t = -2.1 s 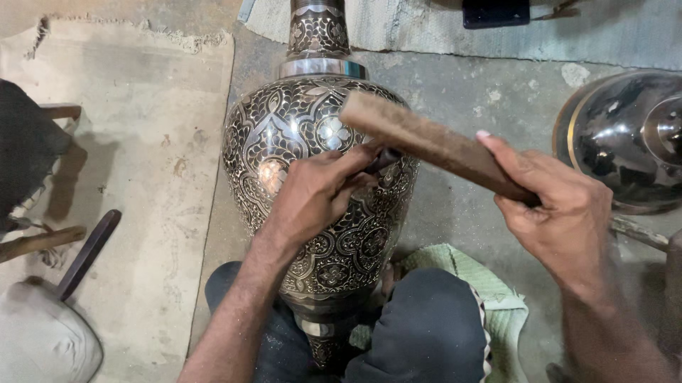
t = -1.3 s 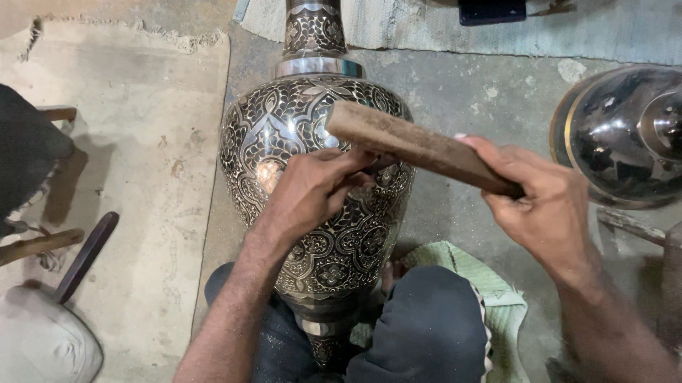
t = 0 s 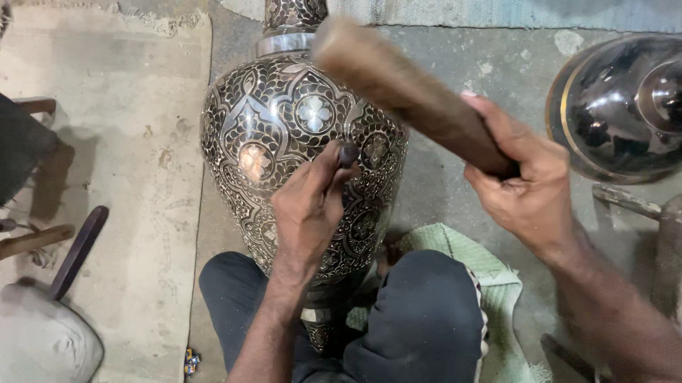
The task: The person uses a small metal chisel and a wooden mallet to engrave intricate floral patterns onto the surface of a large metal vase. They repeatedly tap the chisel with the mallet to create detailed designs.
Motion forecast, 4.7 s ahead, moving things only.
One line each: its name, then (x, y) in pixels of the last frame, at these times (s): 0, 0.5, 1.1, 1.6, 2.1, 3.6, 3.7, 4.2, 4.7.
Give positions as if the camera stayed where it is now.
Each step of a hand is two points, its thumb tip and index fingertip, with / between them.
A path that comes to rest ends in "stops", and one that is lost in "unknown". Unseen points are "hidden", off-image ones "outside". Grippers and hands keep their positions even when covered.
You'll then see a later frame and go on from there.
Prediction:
wooden mallet stick: (426, 106) (389, 141) (396, 127) (388, 139) (404, 151) (420, 137) (419, 128) (419, 122) (438, 128)
small dark metal chisel: (345, 159) (337, 168) (347, 159) (340, 167) (335, 173) (344, 164) (346, 163) (355, 152) (356, 150)
left hand: (342, 167)/(338, 139) (338, 167)/(344, 145) (324, 176)/(337, 144) (337, 168)/(345, 156) (343, 166)/(348, 152) (352, 151)/(338, 129) (353, 153)/(356, 145) (354, 151)/(365, 138) (352, 157)/(356, 138)
right hand: (470, 162)/(483, 104) (475, 144)/(448, 116) (450, 163)/(450, 110) (472, 148)/(448, 121) (473, 158)/(445, 134) (499, 129)/(492, 126) (489, 145)/(483, 123) (507, 118)/(492, 117) (514, 124)/(497, 120)

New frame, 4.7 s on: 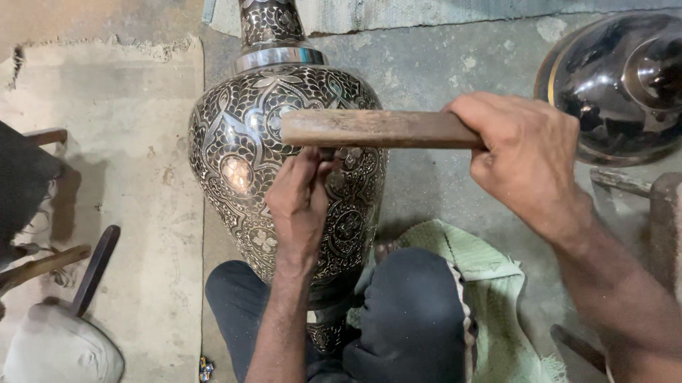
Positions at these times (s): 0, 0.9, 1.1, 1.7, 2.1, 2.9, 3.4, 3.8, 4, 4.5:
wooden mallet stick: (396, 129) (388, 109) (389, 112) (373, 137) (381, 129) (392, 141) (390, 123) (372, 105) (353, 144) (431, 112)
small dark metal chisel: (323, 157) (328, 164) (324, 162) (320, 174) (325, 162) (318, 173) (317, 166) (313, 162) (312, 195) (330, 179)
left hand: (321, 164)/(320, 146) (331, 169)/(322, 147) (332, 167)/(317, 147) (326, 161)/(322, 161) (327, 165)/(321, 151) (326, 166)/(328, 152) (325, 166)/(314, 149) (322, 167)/(312, 150) (323, 175)/(320, 165) outside
right hand: (469, 117)/(450, 115) (459, 131)/(440, 109) (461, 137)/(449, 122) (445, 131)/(427, 126) (450, 139)/(438, 126) (463, 118)/(453, 126) (470, 124)/(454, 118) (441, 131)/(437, 111) (442, 136)/(425, 123) (441, 172)/(452, 146)

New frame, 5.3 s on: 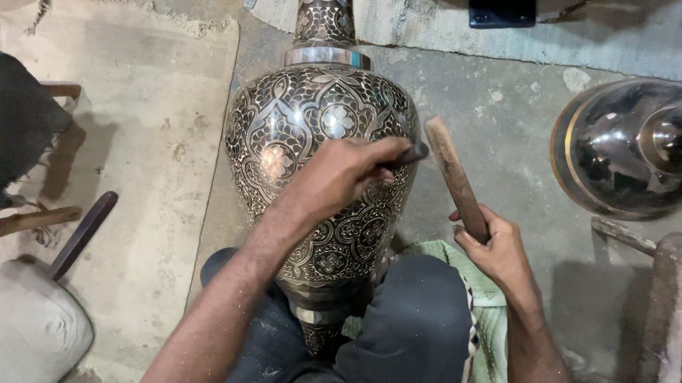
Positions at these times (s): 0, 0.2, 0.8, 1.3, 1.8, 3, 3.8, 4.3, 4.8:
wooden mallet stick: (459, 186) (465, 173) (462, 152) (511, 149) (480, 149) (519, 135) (520, 145) (493, 149) (460, 162)
right hand: (456, 230)/(457, 213) (466, 218)/(469, 205) (480, 195)/(489, 180) (484, 191)/(495, 192) (490, 187)/(499, 178) (492, 179)/(501, 174) (477, 196)/(488, 191) (480, 194)/(489, 186) (486, 191)/(491, 179)

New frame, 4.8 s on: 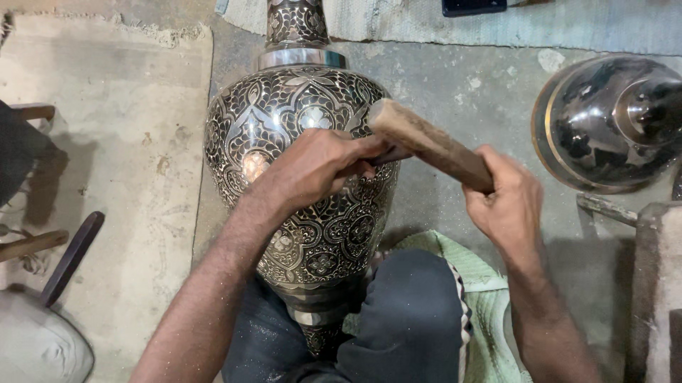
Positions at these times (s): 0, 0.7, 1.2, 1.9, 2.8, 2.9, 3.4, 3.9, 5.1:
wooden mallet stick: (437, 149) (443, 143) (442, 145) (480, 161) (447, 171) (502, 173) (460, 169) (426, 170) (457, 203)
small dark metal chisel: (388, 156) (382, 146) (383, 142) (389, 146) (389, 154) (389, 156) (390, 154) (392, 159) (304, 148)
left hand: (359, 162)/(393, 140) (372, 155)/(385, 137) (376, 158)/(380, 136) (359, 156)/(391, 135) (366, 165)/(389, 148) (369, 166)/(388, 149) (367, 164)/(393, 147) (371, 161)/(393, 152) (321, 156)/(307, 140)
right hand: (464, 175)/(468, 163) (466, 188)/(472, 158) (468, 181)/(471, 160) (442, 202)/(452, 192) (444, 216)/(456, 200) (448, 208)/(461, 200) (466, 200)/(475, 183) (443, 217)/(448, 198) (439, 237)/(451, 228)

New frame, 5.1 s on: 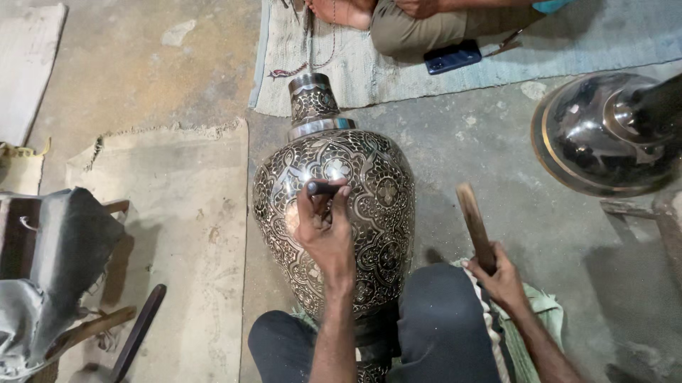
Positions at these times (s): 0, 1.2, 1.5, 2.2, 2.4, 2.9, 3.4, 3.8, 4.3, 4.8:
wooden mallet stick: (476, 230) (393, 160) (345, 174) (349, 174) (360, 168) (396, 158) (374, 155) (371, 159) (356, 168) (332, 172)
small dark metal chisel: (324, 188) (331, 201) (328, 210) (328, 209) (329, 204) (326, 200) (323, 195) hidden hidden hidden
right hand: (466, 265)/(477, 256) (398, 149)/(400, 142) (397, 150)/(401, 145) (404, 147)/(404, 144) (408, 147)/(410, 144) (426, 145)/(418, 136) (406, 144)/(406, 138) (393, 152)/(396, 142) (388, 149)/(394, 143) (399, 151)/(393, 140)

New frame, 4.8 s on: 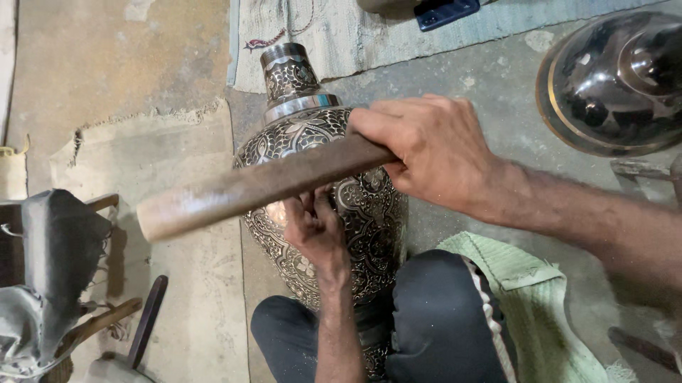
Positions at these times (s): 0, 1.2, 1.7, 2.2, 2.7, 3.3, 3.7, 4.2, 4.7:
wooden mallet stick: (304, 173) (307, 153) (339, 158) (294, 159) (310, 170) (293, 145) (313, 158) (328, 137) (355, 149)
small dark metal chisel: hidden (301, 181) (306, 194) (307, 184) (311, 198) (295, 182) (299, 181) (305, 179) (314, 191)
right hand: (380, 141)/(371, 131) (381, 136)/(365, 122) (373, 138)/(362, 127) (379, 134)/(375, 124) (373, 134)/(361, 129) (377, 130)/(362, 116) (385, 132)/(367, 121) (404, 132)/(391, 118) (379, 130)/(364, 122)

